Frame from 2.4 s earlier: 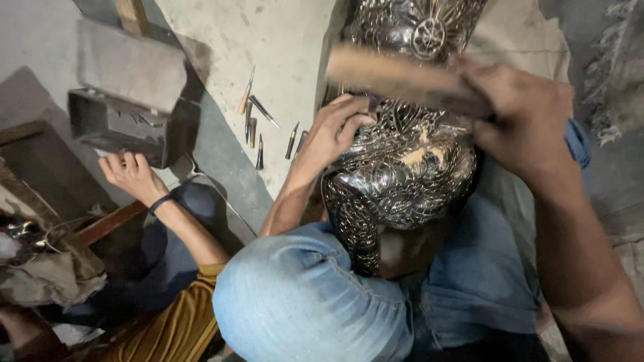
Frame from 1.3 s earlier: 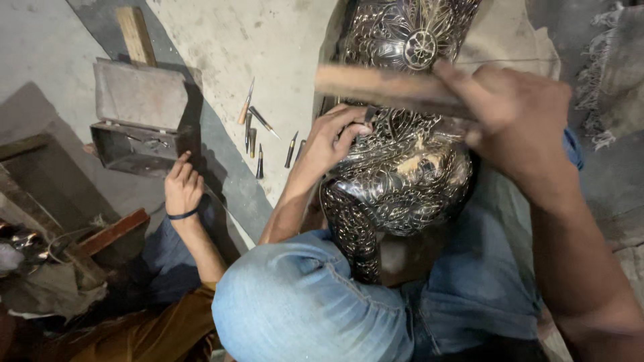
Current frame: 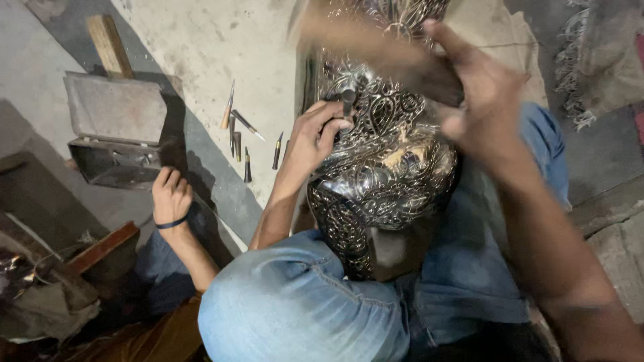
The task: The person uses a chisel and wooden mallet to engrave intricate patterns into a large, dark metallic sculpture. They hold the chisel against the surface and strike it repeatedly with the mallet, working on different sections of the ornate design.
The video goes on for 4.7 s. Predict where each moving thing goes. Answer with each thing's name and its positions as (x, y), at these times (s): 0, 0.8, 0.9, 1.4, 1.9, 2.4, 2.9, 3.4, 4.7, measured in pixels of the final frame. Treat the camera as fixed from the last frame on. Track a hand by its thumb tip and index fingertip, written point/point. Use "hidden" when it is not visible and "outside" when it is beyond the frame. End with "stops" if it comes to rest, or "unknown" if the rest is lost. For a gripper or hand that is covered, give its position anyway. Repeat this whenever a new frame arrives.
wooden stick mallet: (387, 55) (391, 55) (429, 45) (386, 74) (380, 57) (374, 81) (373, 89) (386, 77) (410, 61)
right hand: (429, 85)/(441, 23) (441, 87)/(434, 39) (443, 87)/(457, 24) (456, 107)/(425, 71) (433, 114)/(434, 57) (428, 116)/(411, 67) (442, 118)/(409, 69) (440, 120)/(419, 63) (407, 128)/(438, 82)

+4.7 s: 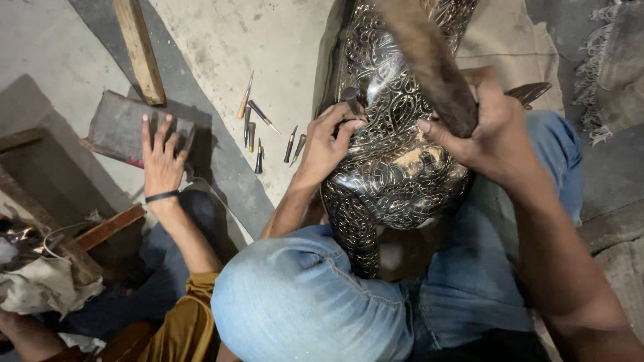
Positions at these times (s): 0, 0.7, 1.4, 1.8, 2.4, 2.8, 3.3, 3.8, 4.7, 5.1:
wooden stick mallet: (431, 62) (377, 79) (390, 40) (370, 74) (344, 69) (359, 94) (344, 65) (351, 86) (387, 80) (381, 87)
left hand: (357, 121)/(357, 112) (355, 122)/(355, 114) (352, 122)/(355, 114) (352, 121)/(353, 117) (348, 123)/(345, 121) (346, 124)/(353, 124) (346, 125)/(350, 121) (345, 126)/(349, 124) (351, 125)/(353, 115) (349, 126)/(352, 117)
right hand: (422, 129)/(458, 84) (441, 94)/(400, 42) (425, 97)/(407, 76) (446, 95)/(391, 56) (425, 99)/(374, 55) (425, 94)/(366, 73) (422, 118)/(395, 51) (411, 100)/(373, 60) (432, 114)/(444, 81) (444, 128)/(431, 78)

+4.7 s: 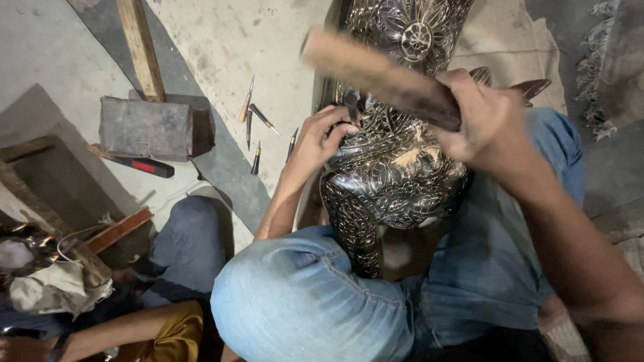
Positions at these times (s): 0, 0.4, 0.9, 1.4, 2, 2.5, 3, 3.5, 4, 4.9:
wooden stick mallet: (384, 80) (378, 88) (373, 86) (372, 92) (375, 86) (376, 95) (375, 100) (375, 103) (375, 86) (382, 89)
small steel chisel: (353, 109) (355, 114) (355, 115) (356, 117) (358, 117) (358, 118) (357, 122) (356, 124) (356, 115) (357, 114)
right hand: (430, 113)/(441, 81) (442, 127)/(428, 78) (429, 133)/(413, 67) (441, 120)/(409, 68) (442, 119)/(419, 80) (446, 116)/(413, 75) (443, 115)/(405, 75) (443, 107)/(401, 75) (449, 107)/(409, 64) (453, 97)/(407, 75)

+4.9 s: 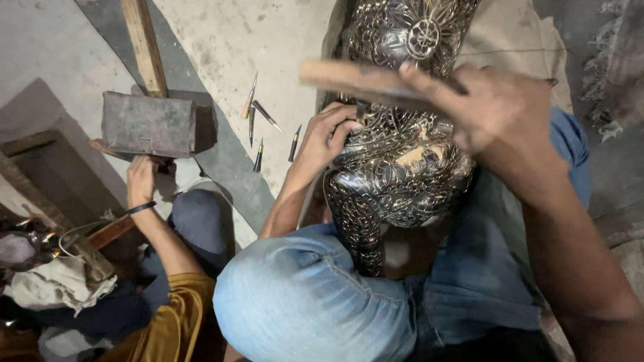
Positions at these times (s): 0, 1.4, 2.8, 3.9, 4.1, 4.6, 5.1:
wooden stick mallet: (387, 86) (425, 53) (362, 76) (341, 81) (356, 102) (355, 87) (347, 90)
small steel chisel: (361, 112) (366, 109) (344, 113) (344, 117) (344, 120) (332, 109) (338, 115)
left hand: (354, 123)/(360, 112) (352, 123)/(361, 113) (350, 126)/(349, 121) (343, 127)/(348, 126) (346, 126)/(348, 128) (344, 124)/(340, 112) (344, 123)/(342, 119)
right hand: (460, 96)/(413, 73) (445, 105)/(430, 51) (446, 112)/(415, 52) (422, 119)/(378, 69) (417, 106)/(368, 84) (430, 116)/(379, 67) (412, 105)/(352, 73)

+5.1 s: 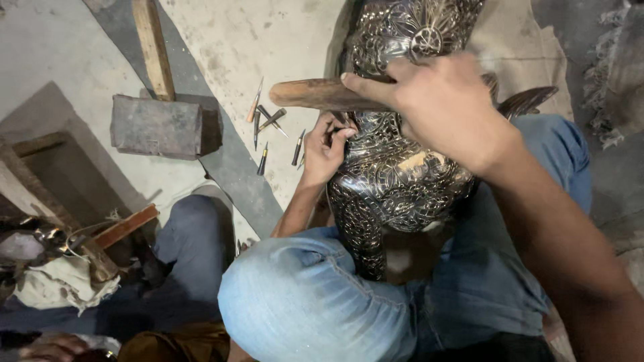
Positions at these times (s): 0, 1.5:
right hand: (414, 111)/(355, 80) (409, 97)/(344, 74)

